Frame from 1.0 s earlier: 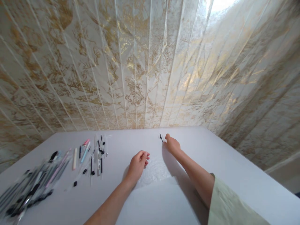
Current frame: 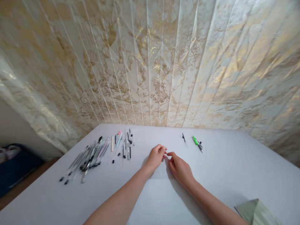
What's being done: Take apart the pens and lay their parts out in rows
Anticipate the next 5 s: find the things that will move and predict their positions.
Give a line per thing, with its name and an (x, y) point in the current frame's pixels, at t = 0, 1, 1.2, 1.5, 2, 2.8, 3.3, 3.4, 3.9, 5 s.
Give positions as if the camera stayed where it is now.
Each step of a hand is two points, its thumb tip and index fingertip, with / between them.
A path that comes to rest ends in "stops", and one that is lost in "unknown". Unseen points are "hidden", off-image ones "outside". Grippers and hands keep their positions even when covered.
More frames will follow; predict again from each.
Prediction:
clear gel pen barrel: hidden (106, 145) (134, 143) (176, 162) (179, 161) (181, 158) (182, 158) (182, 159) (177, 152) hidden
black pen end cap: hidden hidden hidden (177, 174) (189, 174) (192, 165) (193, 165) (194, 165) hidden hidden
left hand: (165, 148)/(168, 150) (107, 149)/(104, 149) (133, 148)/(132, 149) (177, 157)/(175, 159) (171, 146)/(174, 148) (171, 147)/(172, 149) (171, 149)/(173, 151) (171, 149)/(173, 151) (170, 148)/(171, 150) (172, 149)/(173, 159)
right hand: (172, 161)/(167, 156) (171, 162)/(168, 163) (170, 159)/(166, 160) (176, 150)/(175, 152) (173, 152)/(171, 160) (205, 158)/(200, 157) outside/(283, 161) (212, 154)/(207, 153) (184, 149)/(187, 160) (166, 159)/(165, 165)

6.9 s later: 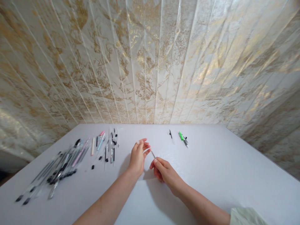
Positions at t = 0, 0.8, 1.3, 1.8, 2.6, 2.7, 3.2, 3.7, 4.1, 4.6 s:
clear gel pen barrel: (155, 158) (159, 149) (160, 151) (164, 133) (162, 140) (159, 149) (154, 148) stops
small clear pen tip: hidden (148, 143) (155, 154) (162, 136) (161, 131) stops
left hand: (145, 141)/(147, 141) (147, 144)/(148, 142) (160, 155)/(160, 151) (158, 151)/(160, 151) (157, 147)/(160, 150) (158, 148)/(161, 149) (152, 144)/(154, 144) (154, 146)/(156, 147) stops
right hand: (153, 159)/(152, 169) (163, 149)/(161, 152) (160, 155)/(160, 154) (163, 137)/(164, 138) (161, 142)/(163, 148) (159, 153)/(161, 158) (166, 149)/(166, 158) (166, 149)/(167, 157) stops

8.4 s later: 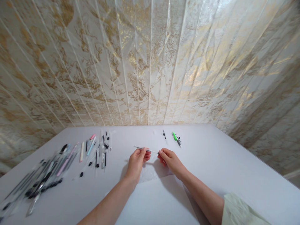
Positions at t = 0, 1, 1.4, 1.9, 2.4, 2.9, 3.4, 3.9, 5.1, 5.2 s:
clear gel pen barrel: (146, 150) (145, 148) (146, 148) (129, 146) (140, 150) (140, 157) (141, 156) (142, 157) (142, 153) (144, 150)
black ink refill: hidden hidden hidden (149, 147) (142, 148) (144, 147) (158, 135) stops
black pen end cap: (159, 153) (161, 158) (162, 160) (168, 157) hidden hidden hidden hidden (155, 137) (155, 137)
left hand: (147, 148)/(148, 150) (146, 146)/(147, 148) (148, 147)/(149, 148) (125, 141)/(127, 142) (146, 147)/(146, 147) (147, 147)/(148, 152) (142, 147)/(146, 148) (143, 148)/(146, 149) (141, 146)/(145, 146) (141, 146)/(145, 146)
right hand: (159, 150)/(159, 158) (158, 152)/(158, 154) (158, 153)/(159, 156) (164, 151)/(165, 154) (157, 158)/(157, 161) (152, 162)/(154, 167) (159, 141)/(159, 144) (161, 139)/(159, 139) (145, 161)/(146, 162) (147, 153)/(149, 156)

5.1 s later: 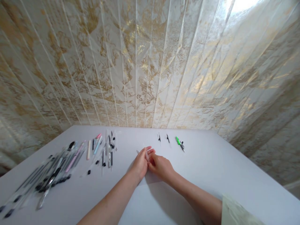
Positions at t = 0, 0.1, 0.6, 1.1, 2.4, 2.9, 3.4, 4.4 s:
clear gel pen barrel: (148, 155) (150, 152) (157, 139) stops
pink pen: (70, 164) (70, 164) (70, 164) (70, 164) (70, 164) (75, 162) (80, 161) (163, 155)
left hand: (147, 148)/(151, 148) (147, 148)/(151, 148) (147, 147)/(151, 149) (148, 148)/(151, 149) (116, 150)/(120, 149) (81, 153)/(77, 151) (84, 152)/(81, 152) (166, 154)/(165, 160)
right hand: (150, 162)/(151, 164) (153, 155)/(154, 158) (158, 143)/(160, 144) (157, 142)/(162, 141) (153, 167)/(151, 169) (154, 168)/(151, 169) (155, 167)/(151, 167) (164, 147)/(164, 151)

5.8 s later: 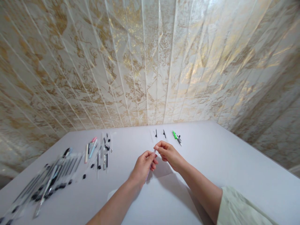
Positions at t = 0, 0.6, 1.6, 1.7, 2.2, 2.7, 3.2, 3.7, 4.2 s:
pink pen: (153, 159) (136, 152) (132, 147) (132, 147) (133, 147) (133, 149) (149, 152) (149, 157) (147, 163)
small translucent pen tip: hidden (143, 144) (141, 132) (141, 132) stops
left hand: (156, 153)/(157, 158) (137, 145)/(140, 148) (135, 144)/(138, 147) (135, 144)/(139, 147) (136, 144)/(139, 147) (137, 144)/(140, 148) (153, 150)/(152, 153) stops
right hand: (155, 146)/(157, 149) (149, 142)/(144, 140) (141, 134)/(142, 132) (143, 132)/(143, 132) (146, 135)/(143, 135) (142, 137)/(141, 139) (151, 146)/(150, 147) (152, 145)/(154, 148) (152, 146)/(153, 148)

